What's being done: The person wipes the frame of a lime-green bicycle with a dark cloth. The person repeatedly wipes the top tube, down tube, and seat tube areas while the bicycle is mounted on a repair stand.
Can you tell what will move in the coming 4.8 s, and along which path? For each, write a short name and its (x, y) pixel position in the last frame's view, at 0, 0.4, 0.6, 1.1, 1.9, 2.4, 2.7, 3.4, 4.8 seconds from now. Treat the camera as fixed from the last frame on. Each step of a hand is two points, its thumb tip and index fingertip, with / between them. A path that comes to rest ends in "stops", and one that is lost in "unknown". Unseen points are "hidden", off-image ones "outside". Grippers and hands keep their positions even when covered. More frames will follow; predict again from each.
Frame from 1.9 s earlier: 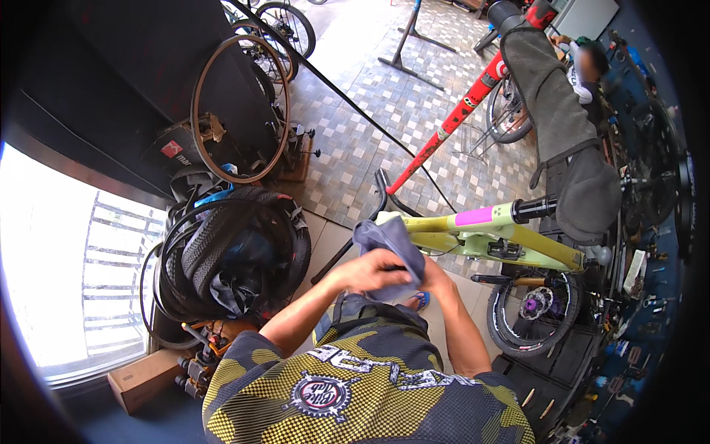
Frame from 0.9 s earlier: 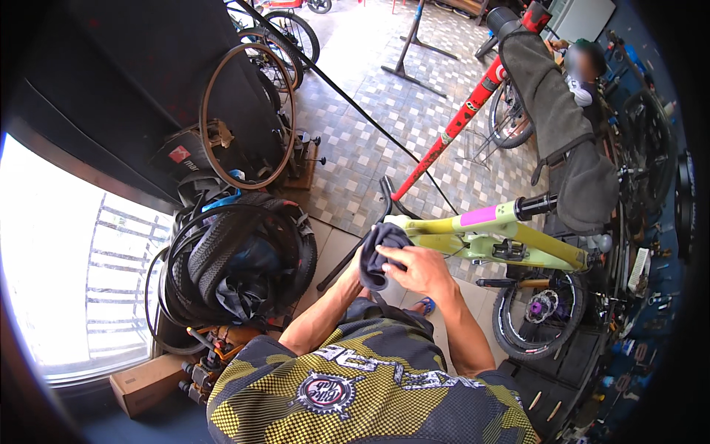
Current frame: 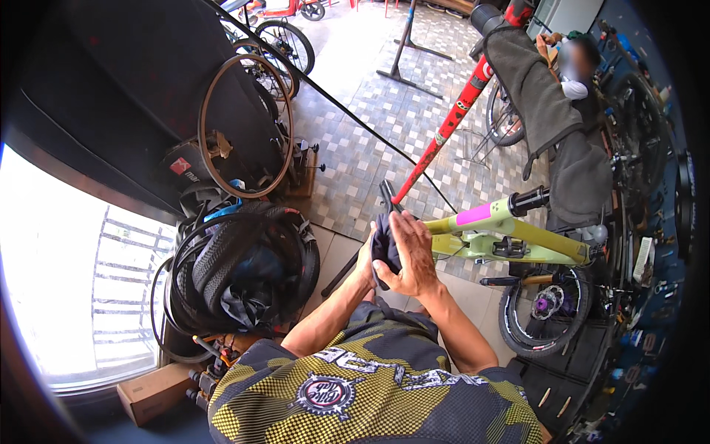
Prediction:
blue-gray cloth: (384, 246) (400, 271) (395, 273) (358, 235) (377, 233) (370, 230) (377, 237) stops
left hand: (381, 226)/(398, 229) (396, 244)/(415, 251) (397, 254)/(415, 262) (361, 229)/(373, 237) (397, 243)/(371, 224) (378, 232)/(372, 223) (389, 242)/(369, 228) (389, 240)/(370, 227) (378, 233)/(372, 229)
right hand: (374, 266)/(389, 220) (384, 264)/(392, 260) (395, 255)/(390, 264) (390, 302)/(390, 287) (408, 307)/(415, 293) (408, 309)/(416, 295) (407, 312)/(415, 298) (403, 316)/(413, 300) (399, 322)/(410, 306)

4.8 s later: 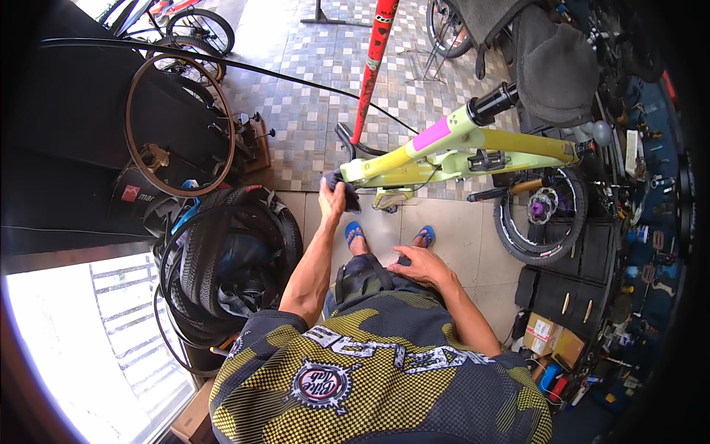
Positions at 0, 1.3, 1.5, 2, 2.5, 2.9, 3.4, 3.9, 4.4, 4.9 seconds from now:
blue-gray cloth: (341, 189) (345, 185) (347, 190) (364, 240) (462, 249) (490, 301) (477, 328) (476, 317) (465, 293) (461, 302)
lime-green bicycle rear swingarm: (390, 199) (390, 199) (390, 199) (390, 199) (390, 199) (390, 199) (384, 194) (386, 226) (368, 229) (370, 230)
left hand: (340, 181)/(334, 178) (358, 182)/(326, 184) (340, 181)/(330, 179) (369, 233)/(365, 227) (413, 212)/(407, 219) (411, 206)/(392, 205) (406, 203)/(395, 202) (404, 236)/(395, 237) (401, 240)/(388, 240) (409, 244)/(392, 245)
right hand: (390, 269)/(397, 247) (395, 267)/(403, 247) (396, 265)/(404, 245) (395, 271)/(409, 230) (458, 256)/(463, 239) (484, 302)/(492, 295) (471, 329)/(478, 324) (472, 316)/(480, 307) (460, 295)/(467, 283) (461, 281)/(459, 295)

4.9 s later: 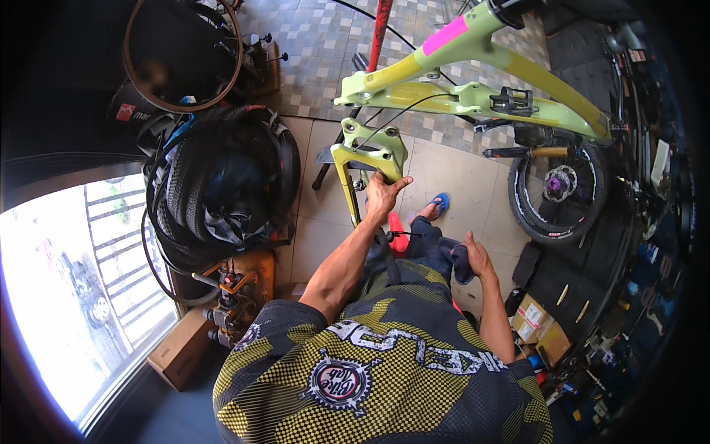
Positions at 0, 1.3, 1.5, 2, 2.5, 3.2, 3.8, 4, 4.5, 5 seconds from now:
blue-gray cloth: (458, 260) (453, 239) (466, 280) (477, 333) (560, 284) hidden hidden hidden hidden hidden
lime-green bicycle rear swingarm: (368, 157) (358, 161) (370, 156) (392, 138) (410, 125) (410, 125) (410, 125) (410, 125) (410, 125) (405, 133)
left hand: (410, 179)/(392, 179) (385, 168)/(378, 172) (388, 154)/(382, 161) (411, 144)/(407, 151) (426, 135)/(407, 142) (451, 194)/(436, 192) (432, 194)/(420, 198) (437, 186)/(424, 188) (381, 173)/(375, 177) (409, 149)/(399, 155)
right hand: (463, 236)/(458, 251) (448, 236)/(455, 239) (469, 268)/(471, 275) (486, 324)/(488, 326) (564, 283)/(568, 277) (631, 225)/(636, 226) (646, 258)/(646, 258) (608, 249)/(605, 245) (531, 222)/(528, 212) (526, 211)/(511, 206)

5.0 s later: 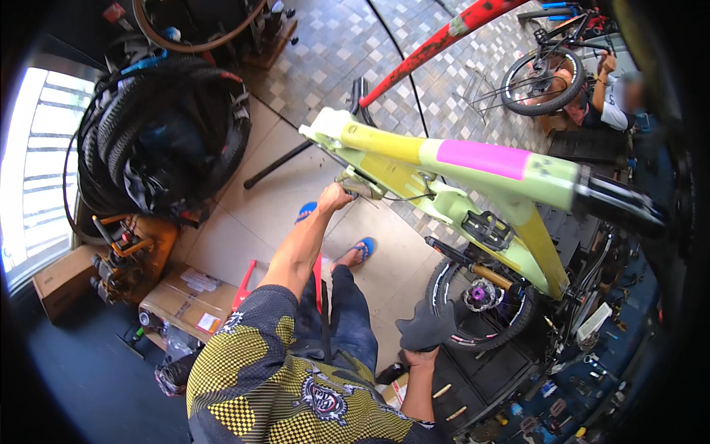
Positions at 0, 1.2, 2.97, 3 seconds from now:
lime-green bicycle rear swingarm: (361, 185) (338, 214) (321, 223) (322, 223)
dark gray cloth: (426, 327) (421, 247) (352, 212) (351, 212)
left hand: (355, 202)/(342, 202) (363, 240)/(345, 229) (366, 251)/(345, 238) (367, 251)/(344, 238)
right hand: (439, 323)/(427, 311) (440, 243)/(428, 231) (346, 207)/(364, 201) (345, 208)/(364, 201)

